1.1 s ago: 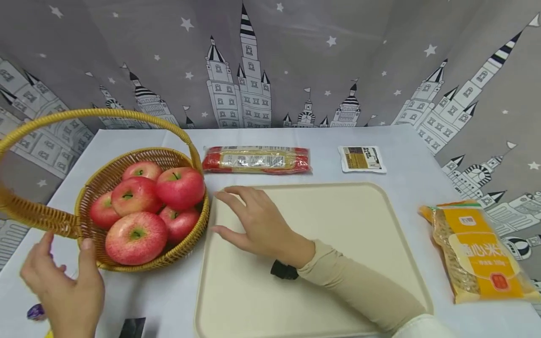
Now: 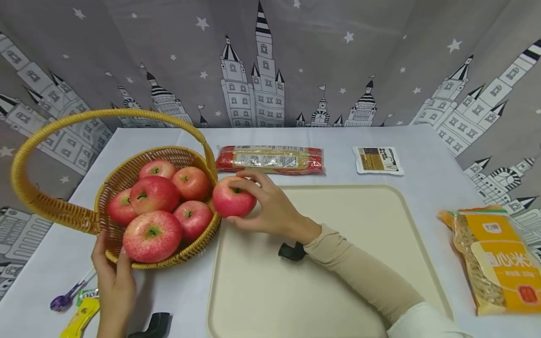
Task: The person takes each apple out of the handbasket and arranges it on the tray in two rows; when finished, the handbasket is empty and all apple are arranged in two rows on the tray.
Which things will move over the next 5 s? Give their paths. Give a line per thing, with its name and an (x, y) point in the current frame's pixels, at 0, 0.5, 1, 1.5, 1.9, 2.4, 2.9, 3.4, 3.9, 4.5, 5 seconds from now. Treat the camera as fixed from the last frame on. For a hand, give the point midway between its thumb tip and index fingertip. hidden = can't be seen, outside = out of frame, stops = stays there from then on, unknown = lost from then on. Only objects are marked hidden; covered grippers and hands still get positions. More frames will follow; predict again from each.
red apple: (234, 197) (242, 205) stops
speckled red apple: (152, 236) (152, 236) (152, 236) (166, 233) (261, 192) (293, 201) stops
red and yellow apple: (154, 195) (154, 195) (154, 195) (154, 195) (154, 195) (154, 195) (154, 195) (154, 195) (150, 198) (211, 177) (330, 178)
right hand: (220, 204) (227, 211) (163, 229) (149, 240) (240, 194) (275, 200) (253, 191) (165, 197) (135, 209) (201, 181) (316, 179)

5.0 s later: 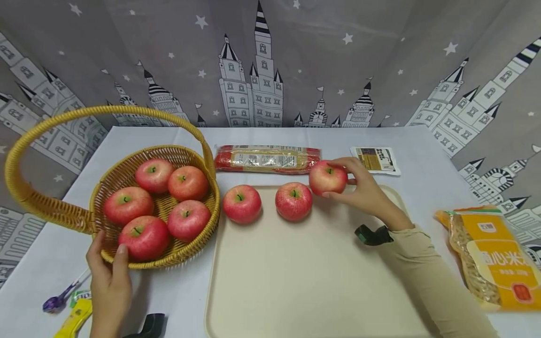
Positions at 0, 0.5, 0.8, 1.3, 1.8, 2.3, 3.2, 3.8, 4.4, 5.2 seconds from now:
red and yellow apple: (328, 178) (346, 201) stops
pinkish red apple: (188, 220) (188, 220) (188, 220) (188, 220) (185, 222) (184, 212) (390, 190) (393, 201) stops
right hand: (314, 179) (331, 198) (323, 189) (215, 199) (160, 225) (165, 221) (370, 188) (380, 192) (276, 182) (118, 233)

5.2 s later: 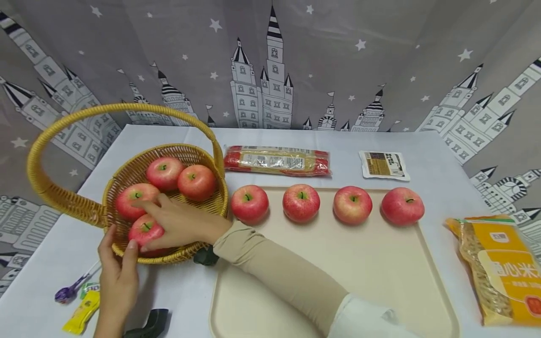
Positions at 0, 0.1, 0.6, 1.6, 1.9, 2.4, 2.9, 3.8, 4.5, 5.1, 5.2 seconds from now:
red apple: (150, 234) (149, 235) (170, 212) (238, 292) stops
orange-red apple: (196, 182) (196, 182) (196, 182) (196, 182) (196, 182) (196, 182) (193, 184) (252, 218) (303, 285) stops
right hand: (130, 228) (128, 231) (153, 209) (227, 301) (216, 260) (159, 175) (165, 182) (232, 229) (286, 297) (271, 261) (261, 247)

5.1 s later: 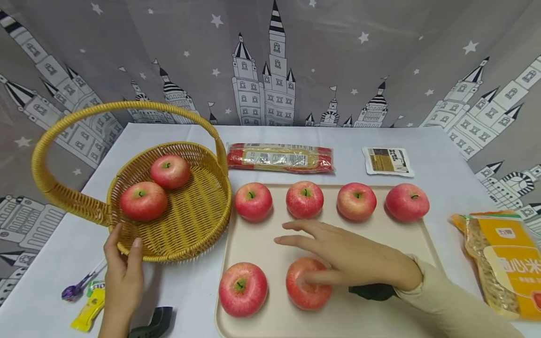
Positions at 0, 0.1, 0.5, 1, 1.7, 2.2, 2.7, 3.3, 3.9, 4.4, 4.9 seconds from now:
red apple: (143, 202) (143, 202) (143, 202) (143, 202) (145, 217) (170, 220) (273, 207) (369, 262) (372, 281) (373, 273) (373, 273)
right hand: (275, 259) (265, 245) (197, 197) (143, 182) (134, 215) (150, 221) (260, 217) (359, 267) (359, 283) (351, 234) (248, 187)

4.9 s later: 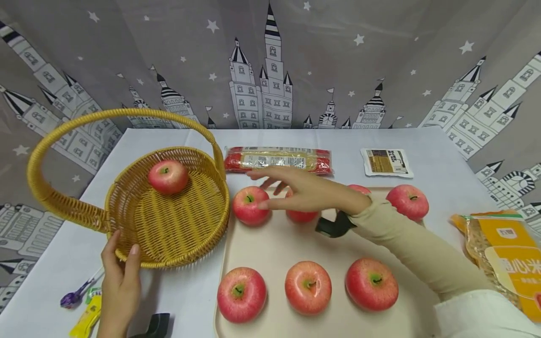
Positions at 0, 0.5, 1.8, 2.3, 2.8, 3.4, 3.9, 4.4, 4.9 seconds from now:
pinkish red apple: (168, 177) (168, 177) (147, 223) (150, 221) (150, 220) (148, 212) (143, 208) (309, 196) (427, 275)
right hand: (245, 191) (139, 157) (132, 220) (133, 220) (140, 226) (138, 213) (137, 205) (301, 195) (419, 269)

